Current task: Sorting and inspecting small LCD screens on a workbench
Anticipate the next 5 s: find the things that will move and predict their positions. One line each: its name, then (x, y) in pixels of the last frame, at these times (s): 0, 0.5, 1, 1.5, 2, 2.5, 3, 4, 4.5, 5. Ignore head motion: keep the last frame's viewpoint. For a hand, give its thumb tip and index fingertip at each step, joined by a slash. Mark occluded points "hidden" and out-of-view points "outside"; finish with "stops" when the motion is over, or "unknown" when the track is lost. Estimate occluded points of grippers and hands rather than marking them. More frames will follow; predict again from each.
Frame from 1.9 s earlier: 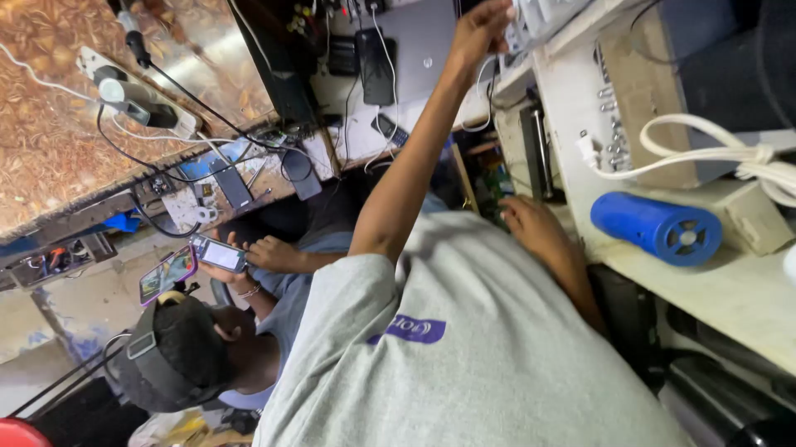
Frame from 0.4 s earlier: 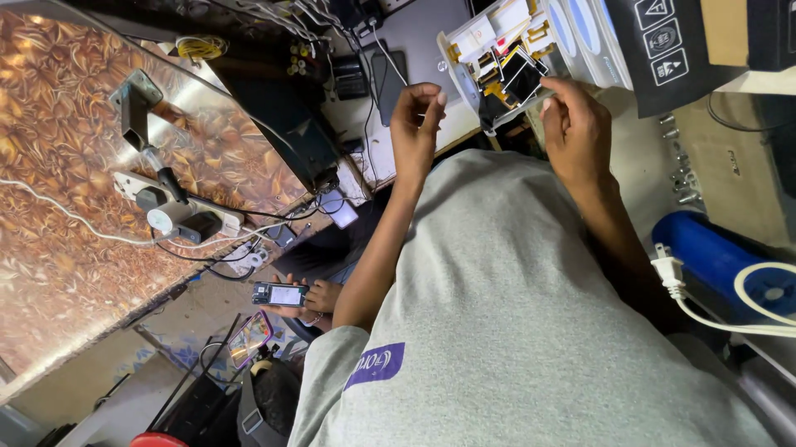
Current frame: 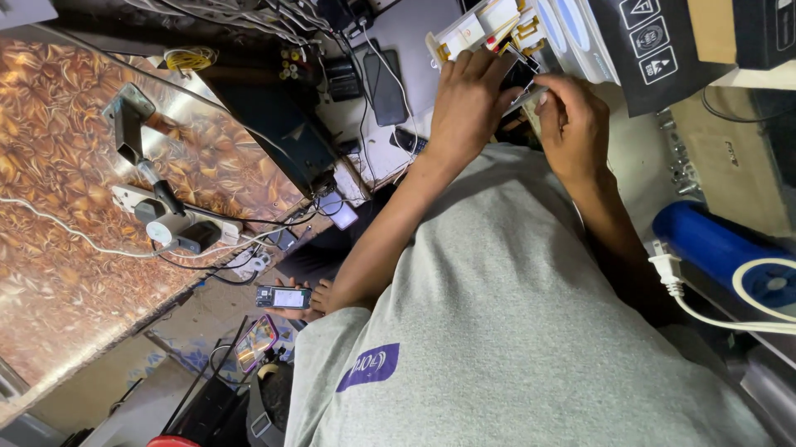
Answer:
small LCD screen with green tab: (517, 75) (520, 74) (501, 136) (505, 153) (511, 158) (505, 162) (485, 164) (436, 155) (440, 161) (429, 163)
left hand: (522, 93)/(512, 61) (516, 76)/(507, 73) (489, 138)/(483, 125) (476, 144)/(489, 138) (483, 146)/(493, 143) (475, 151)/(486, 148) (478, 158)/(480, 152) (459, 156)/(449, 151) (457, 161)/(447, 157) (445, 163)/(435, 159)
right hand: (550, 93)/(536, 79) (550, 95)/(541, 77) (530, 145)/(524, 163) (533, 167)/(532, 180) (537, 174)/(537, 189) (531, 177)/(532, 192) (501, 177)/(497, 192) (497, 143)/(500, 130) (514, 69)/(530, 33) (508, 74)/(522, 30)

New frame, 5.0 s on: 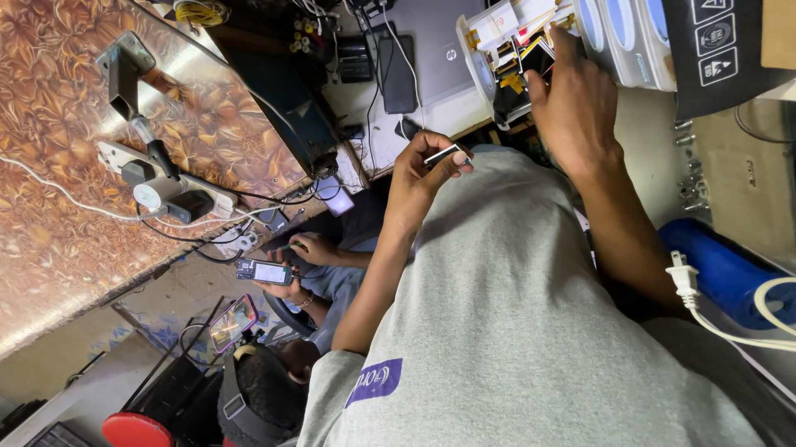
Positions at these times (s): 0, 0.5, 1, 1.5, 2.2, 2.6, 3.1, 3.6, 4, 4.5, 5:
small LCD screen with green tab: (445, 155) (452, 157) (464, 160) (491, 150) (497, 165) (498, 164) (500, 164) (504, 162) (508, 159) (520, 158) (517, 160)
left hand: (462, 156)/(452, 151) (471, 155)/(458, 154) (465, 153)/(459, 154) (493, 155)/(485, 145) (526, 57)/(527, 28) (562, 62)/(555, 13) (564, 63)/outside (545, 42)/(552, 0) (536, 40)/outside (526, 97)/(523, 63) (520, 90)/(524, 62)
right hand: (532, 74)/(553, 31) (526, 65)/(527, 37) (487, 106)/(489, 107) (491, 158)/(492, 154) (504, 164)/(507, 165) (504, 163)/(508, 163) (505, 163)/(510, 161) (510, 161)/(513, 163) (514, 158)/(519, 161) (525, 157)/(529, 160) (524, 160)/(528, 161)

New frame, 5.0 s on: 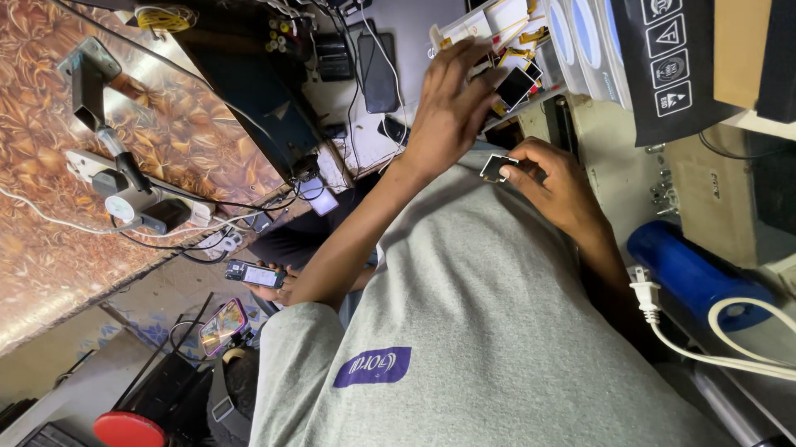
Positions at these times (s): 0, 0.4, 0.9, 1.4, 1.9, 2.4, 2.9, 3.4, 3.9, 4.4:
small LCD screen with green tab: (498, 168) (501, 168) (506, 167) (520, 152) (560, 102) (540, 80) (525, 80) (523, 84) hidden hidden
stack of small LCD screens: hidden hidden hidden hidden hidden hidden hidden (513, 42) (515, 107) (535, 124)
left hand: (499, 97)/(503, 70) (528, 41)/(499, 1) (533, 44)/(498, 4) (522, 27)/outside unknown
right hand: (504, 168)/(509, 168) (507, 169)/(511, 169) (511, 168)/(515, 167) (529, 156)/(533, 158) (576, 111)/(566, 123) (543, 96)/(541, 79) (524, 103)/(522, 90) (529, 102)/(532, 74) (536, 118)/(523, 112) (552, 116)/(534, 140)

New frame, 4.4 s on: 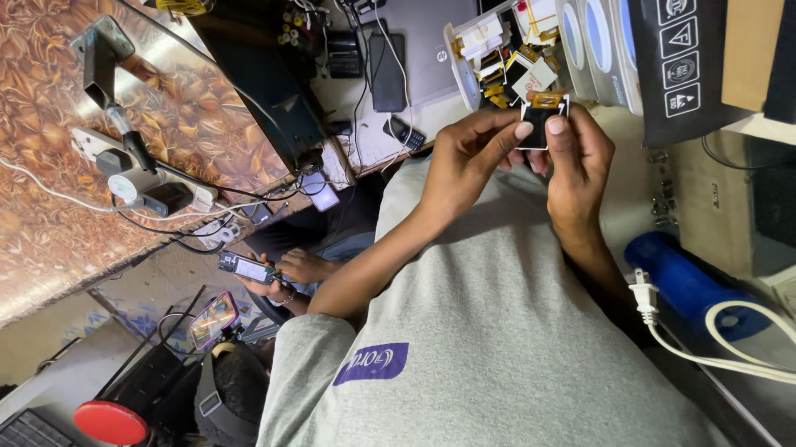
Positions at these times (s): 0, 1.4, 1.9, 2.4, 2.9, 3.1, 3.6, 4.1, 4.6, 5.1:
stack of small LCD screens: (540, 124) (556, 145) (560, 142) (558, 138) (565, 139) (566, 138) (566, 135) (564, 137) (546, 135) (520, 140)
stack of small LCD screens: hidden hidden hidden hidden hidden hidden hidden hidden (455, 110) (465, 138)
left hand: (527, 127)/(528, 117) (539, 36)/(533, 11) (520, 37)/(520, 22) (496, 55)/(538, 1) (492, 63)/(548, 13) (487, 42)/(532, 21) (484, 45)/(551, 18) unknown
right hand: (556, 117)/(538, 140) (569, 133)/(571, 161) (573, 130)/(568, 154) (570, 125)/(570, 154) (578, 127)/(575, 156) (578, 125)/(566, 144) (577, 124)/(574, 150) (578, 125)/(566, 140) (559, 124)/(556, 150) (533, 130)/(526, 150)

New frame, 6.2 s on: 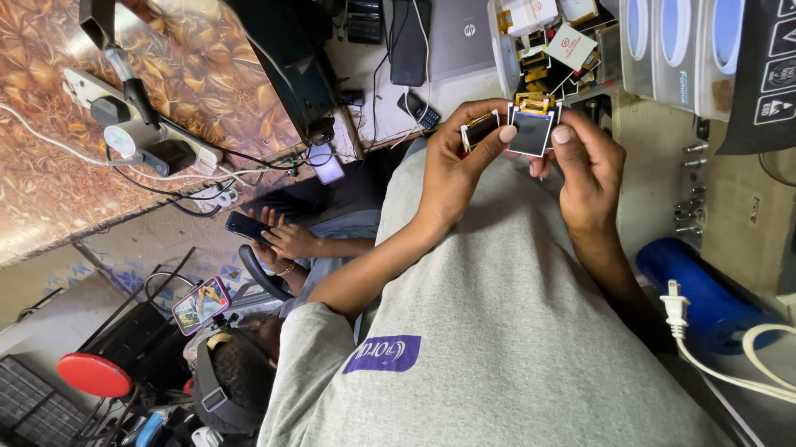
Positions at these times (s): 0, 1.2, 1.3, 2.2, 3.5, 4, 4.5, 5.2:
stack of small LCD screens: (531, 130) (524, 143) (516, 146) (481, 149) (447, 124) (451, 130) (454, 157) (442, 139)
stack of small LCD screens: (480, 132) (469, 148) (466, 153) (477, 179) (455, 169) (456, 174) (475, 201) (465, 162)
left hand: (516, 132)/(510, 105) (458, 110)/(498, 127) (456, 113)/(496, 129) (488, 146)/(506, 145) (461, 114)/(480, 126) (469, 128)/(481, 136) (471, 169)/(484, 165) (458, 141)/(477, 125)
right hand: (561, 128)/(531, 141) (537, 138)/(539, 120) (529, 141)/(529, 124) (488, 140)/(482, 126) (463, 154)/(474, 156) (469, 157)/(469, 172) (485, 204)/(474, 204) (459, 194)/(452, 185)

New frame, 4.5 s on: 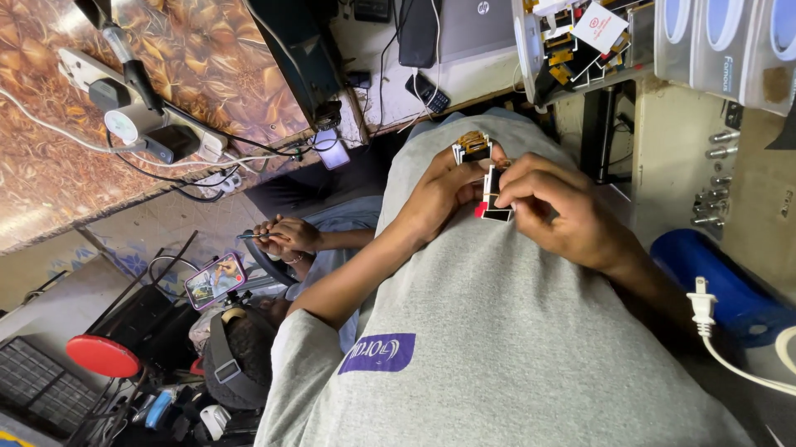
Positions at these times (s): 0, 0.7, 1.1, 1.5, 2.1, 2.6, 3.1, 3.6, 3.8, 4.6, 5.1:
stack of small LCD screens: (473, 149) (463, 130) (472, 138) (498, 159) (523, 144) (521, 153) (503, 164) (514, 164) (511, 167) (490, 175) (486, 174)
stack of small LCD screens: (496, 196) (487, 155) (488, 166) (501, 189) (492, 181) (489, 184) (479, 185) (484, 175) (481, 178) hidden hidden
left hand: (491, 162)/(504, 157) (480, 133)/(499, 116) (488, 145)/(504, 129) (510, 167)/(525, 147) (496, 150)/(519, 136) (492, 149)/(518, 136) (485, 147)/(510, 129) (484, 149)/(506, 128) (483, 150)/(503, 130) (468, 144)/(495, 124) (487, 152)/(500, 127)
right hand: (507, 199)/(496, 200) (479, 188)/(473, 179) (499, 170)/(500, 133) (500, 163)/(492, 144) (542, 144)/(546, 130) (537, 149)/(534, 136) (510, 159)/(507, 140) (522, 160)/(517, 143) (519, 163)/(515, 147) (492, 174)/(490, 150) (494, 176)/(497, 146)

